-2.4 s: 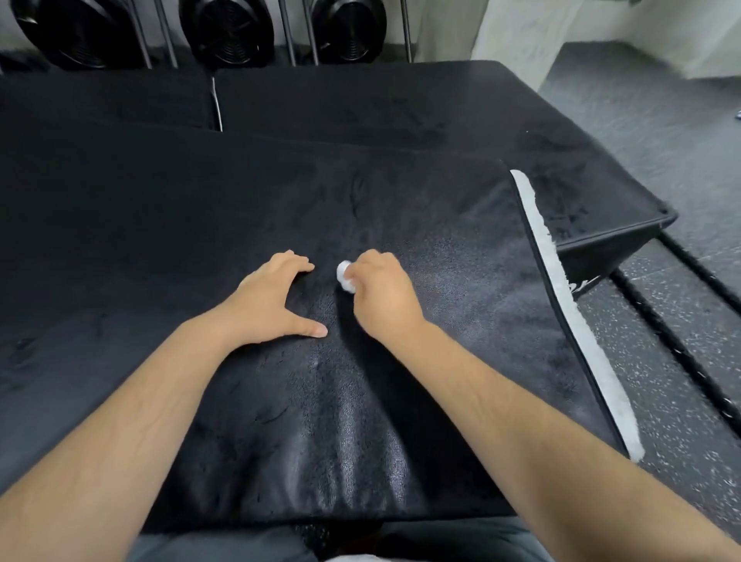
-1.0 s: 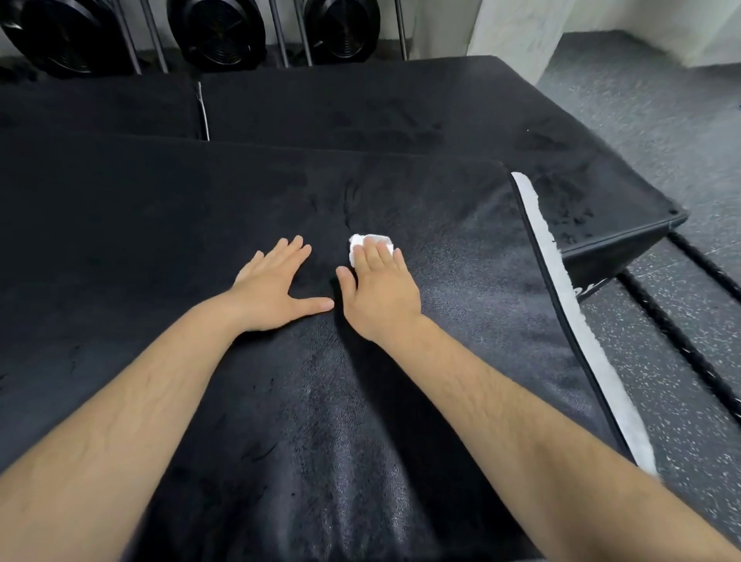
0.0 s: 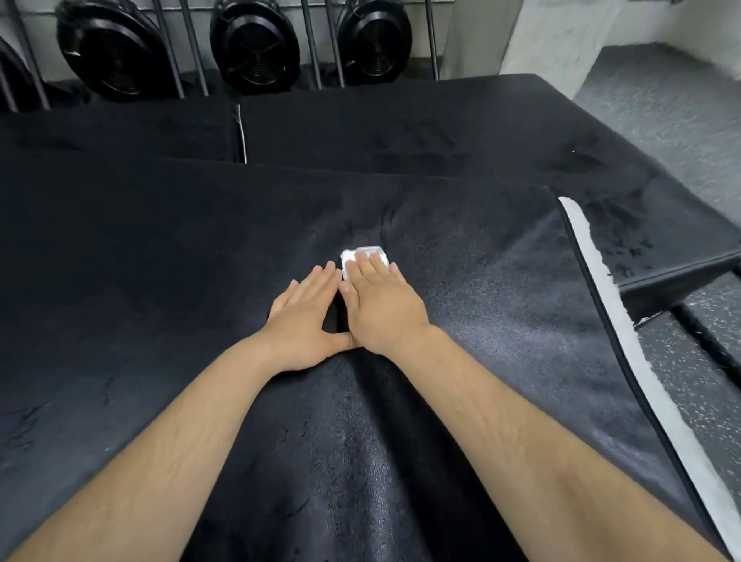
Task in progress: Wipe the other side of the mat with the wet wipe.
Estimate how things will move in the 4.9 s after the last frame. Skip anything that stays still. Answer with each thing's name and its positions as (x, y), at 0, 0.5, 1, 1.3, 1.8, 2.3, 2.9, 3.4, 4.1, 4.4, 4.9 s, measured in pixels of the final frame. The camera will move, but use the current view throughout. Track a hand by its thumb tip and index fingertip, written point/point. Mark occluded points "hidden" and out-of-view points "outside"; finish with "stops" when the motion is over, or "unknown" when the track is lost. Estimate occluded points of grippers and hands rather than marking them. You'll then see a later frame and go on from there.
white wet wipe: (364, 261) (398, 262) (380, 244) (371, 242) (376, 240) (370, 227) (384, 209) (387, 216) (384, 195) (382, 186) (364, 183)
left hand: (364, 333)/(339, 262) (377, 300)/(353, 236) (367, 300)/(352, 235) (365, 302)/(347, 230) (372, 299)/(345, 219) (365, 301)/(346, 223) (367, 290)/(344, 207) (366, 290)/(345, 207) (365, 272)/(345, 208) (364, 271)/(345, 205) (365, 270)/(333, 198)
right hand: (347, 283)/(349, 255) (388, 279)/(385, 262) (365, 261)/(366, 242) (357, 259)/(356, 241) (373, 248)/(361, 235) (358, 238)/(358, 227) (372, 219)/(377, 207) (366, 234)/(375, 216) (339, 210)/(357, 194) (357, 194)/(371, 185) (350, 194)/(352, 183)

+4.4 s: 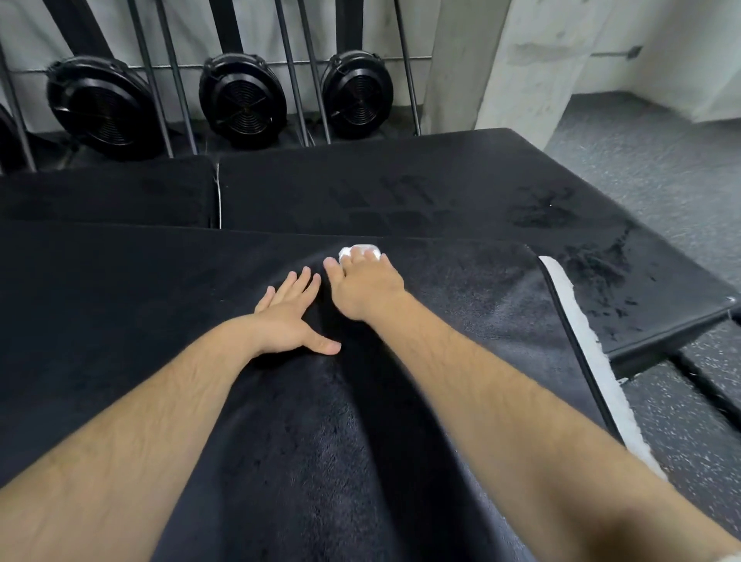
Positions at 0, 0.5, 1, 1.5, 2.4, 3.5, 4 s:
white wet wipe: (359, 254) (340, 250) (320, 246) (330, 278) (297, 272) (296, 304) (300, 349)
left hand: (340, 349)/(320, 274) (341, 347)/(307, 268) (342, 347)/(304, 265) (342, 349)/(310, 272) (310, 365)/(269, 295) (298, 377)/(271, 296) (267, 437)/(243, 351)
right hand: (331, 264)/(348, 250) (325, 263)/(328, 249) (307, 261)/(306, 249) (320, 296)/(316, 284) (287, 290)/(285, 277) (282, 321)/(280, 311) (287, 366)/(286, 344)

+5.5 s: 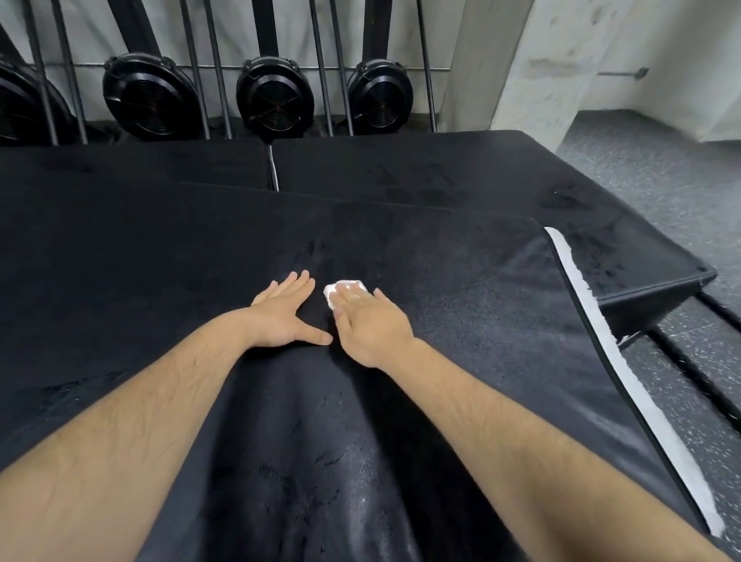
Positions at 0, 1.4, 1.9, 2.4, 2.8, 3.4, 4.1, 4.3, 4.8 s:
white wet wipe: (345, 293) (335, 316) (351, 314) (339, 325) (328, 333) (326, 353) (340, 365) (340, 363) (325, 354)
left hand: (331, 338)/(312, 278) (311, 356)/(316, 295) (323, 354)/(317, 297) (314, 361)/(300, 313) (307, 366)/(300, 318) (304, 368)/(298, 318) (304, 368)/(299, 317) (306, 368)/(299, 317) (301, 402)/(297, 335)
right hand: (341, 306)/(329, 290) (314, 340)/(317, 329) (348, 327)/(334, 316) (327, 344)/(322, 321) (316, 351)/(309, 330) (308, 380)/(312, 347) (325, 393)/(324, 368) (333, 384)/(324, 364) (311, 378)/(311, 351)

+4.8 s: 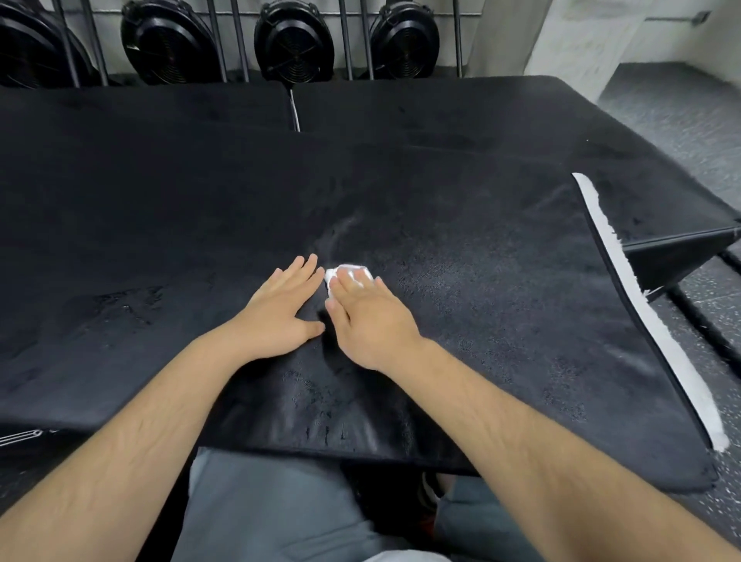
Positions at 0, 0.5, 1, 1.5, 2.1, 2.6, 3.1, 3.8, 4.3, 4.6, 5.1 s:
white wet wipe: (347, 278) (348, 309) (349, 313) (378, 298) (365, 346) (346, 336) (344, 340) (389, 382) (333, 377) (337, 405) (345, 427)
left hand: (324, 320)/(321, 260) (322, 322)/(322, 263) (322, 322)/(321, 262) (323, 319)/(320, 262) (338, 363)/(342, 288) (306, 369)/(319, 309) (309, 369)/(320, 318) (308, 369)/(330, 321) (295, 402)/(316, 347) (283, 407)/(316, 351) (267, 413)/(317, 356)
right hand: (335, 297)/(334, 277) (337, 335)/(332, 310) (345, 333)/(333, 320) (374, 313)/(361, 301) (363, 371)/(347, 351) (342, 356)/(331, 338) (341, 362)/(330, 348) (392, 396)/(378, 397) (336, 407)/(327, 393) (346, 431)/(330, 414) (356, 454)/(343, 445)

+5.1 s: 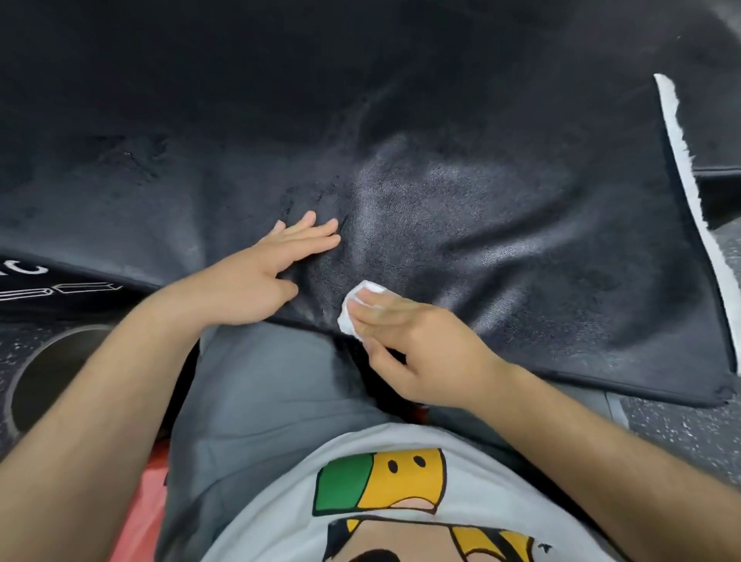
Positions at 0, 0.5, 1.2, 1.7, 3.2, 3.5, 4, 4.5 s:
white wet wipe: (361, 307) (312, 298) (309, 308) (285, 283) (418, 267) (425, 265) (395, 248) (459, 220)
left hand: (280, 287)/(337, 235) (280, 287)/(339, 237) (222, 292)/(289, 235) (257, 316)/(293, 231) (360, 293)/(381, 213) (365, 295)/(378, 219) (371, 270)/(373, 222) (387, 301)/(396, 226)
right hand: (371, 332)/(357, 324) (320, 329)/(308, 309) (325, 339)/(301, 320) (333, 313)/(271, 284) (445, 314)/(409, 271) (431, 301)/(415, 267) (377, 289)/(360, 268) (460, 236)/(439, 227)

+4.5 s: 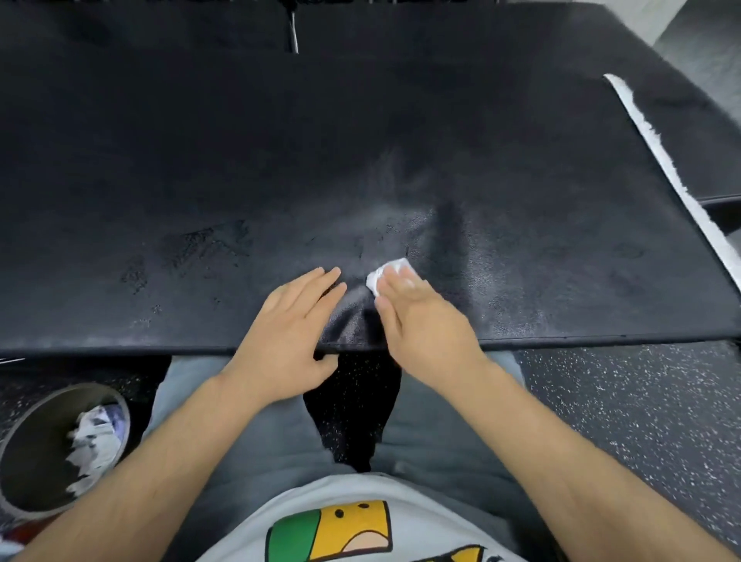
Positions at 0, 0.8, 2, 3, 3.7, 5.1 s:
white wet wipe: (390, 278) (340, 265) (357, 239) (381, 206) (358, 186) (375, 154)
left hand: (331, 358)/(337, 285) (309, 297)/(321, 249) (335, 260)/(330, 211) (338, 248)/(327, 183) (342, 230)/(324, 167) (353, 200)/(330, 144)
right hand: (388, 295)/(375, 285) (328, 293)/(334, 270) (341, 261)/(347, 239) (362, 220)/(366, 210) (337, 200)/(345, 191) (362, 160)/(362, 155)

